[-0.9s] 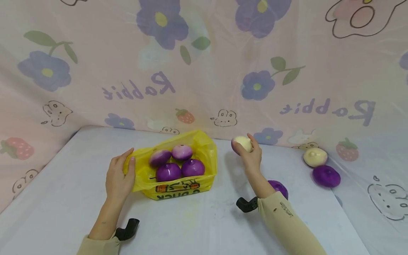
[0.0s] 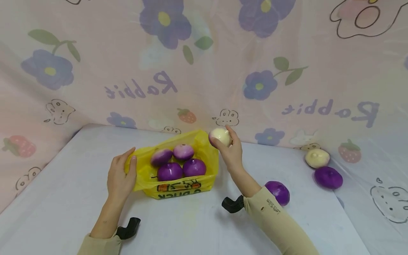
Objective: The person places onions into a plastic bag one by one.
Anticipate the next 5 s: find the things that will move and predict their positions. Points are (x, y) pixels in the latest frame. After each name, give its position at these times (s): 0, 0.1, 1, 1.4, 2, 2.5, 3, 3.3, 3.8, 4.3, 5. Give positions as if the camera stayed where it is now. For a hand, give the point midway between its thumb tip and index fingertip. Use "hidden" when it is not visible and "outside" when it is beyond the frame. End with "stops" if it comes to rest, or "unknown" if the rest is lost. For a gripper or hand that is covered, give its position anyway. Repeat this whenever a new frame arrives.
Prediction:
white onion: (220, 137) (216, 138) (190, 145) (176, 151) (165, 160) (156, 166) (154, 169) (152, 171) stops
right hand: (221, 132) (217, 132) (189, 141) (176, 148) (162, 158) (154, 165) (154, 167) (154, 168) (164, 163) (188, 150) (213, 148)

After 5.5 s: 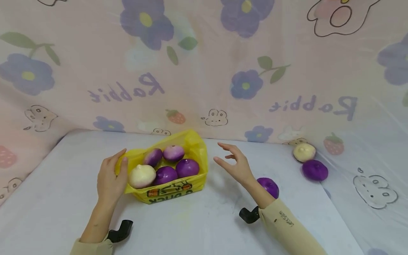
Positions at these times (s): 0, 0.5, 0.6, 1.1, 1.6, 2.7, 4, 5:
purple onion: (268, 188) (268, 188) (268, 188) (268, 188) (268, 188) (266, 188) (254, 167) (229, 157)
right hand: (219, 151) (235, 157) (237, 158) (248, 166) (254, 174) (259, 187) (249, 167) (222, 156)

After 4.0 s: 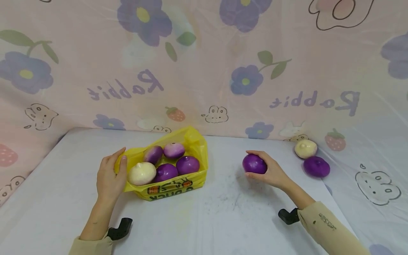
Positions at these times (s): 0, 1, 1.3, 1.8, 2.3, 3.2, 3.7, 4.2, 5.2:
purple onion: (254, 164) (229, 155) (220, 151) (200, 148) (185, 149) (166, 156) (165, 162) stops
right hand: (249, 164) (223, 153) (214, 150) (192, 147) (177, 149) (163, 153) (166, 160) (168, 159) (181, 144)

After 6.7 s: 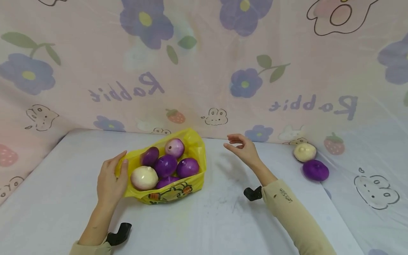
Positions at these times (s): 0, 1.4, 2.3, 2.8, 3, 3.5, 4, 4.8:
purple onion: (316, 170) (316, 170) (316, 170) (316, 170) (316, 170) (314, 167) (311, 167) (309, 158)
right hand: (228, 141) (264, 145) (290, 151) (303, 155) (309, 158) (317, 161) (315, 165) (315, 156)

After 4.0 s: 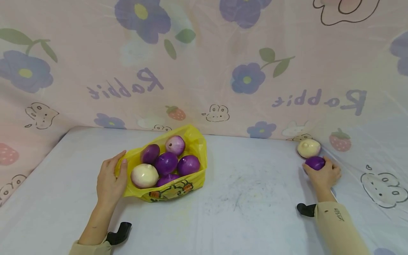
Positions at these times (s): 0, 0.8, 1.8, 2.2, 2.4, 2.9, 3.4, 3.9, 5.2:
purple onion: (316, 165) (314, 156) (295, 146) (285, 144) (279, 142) (267, 139) (253, 139) (240, 139) (188, 143)
right hand: (320, 162) (319, 153) (297, 143) (286, 141) (281, 139) (268, 137) (254, 137) (239, 137) (187, 141)

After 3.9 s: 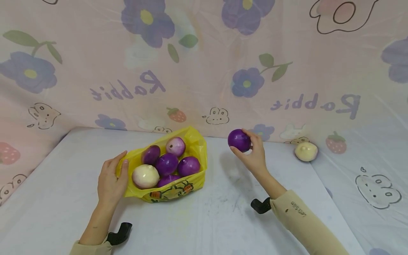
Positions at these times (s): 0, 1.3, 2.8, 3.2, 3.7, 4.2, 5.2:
purple onion: (240, 140) (190, 144) (154, 155) (149, 159) stops
right hand: (239, 139) (188, 142) (151, 151) (145, 156) (150, 157) (166, 151) (201, 141)

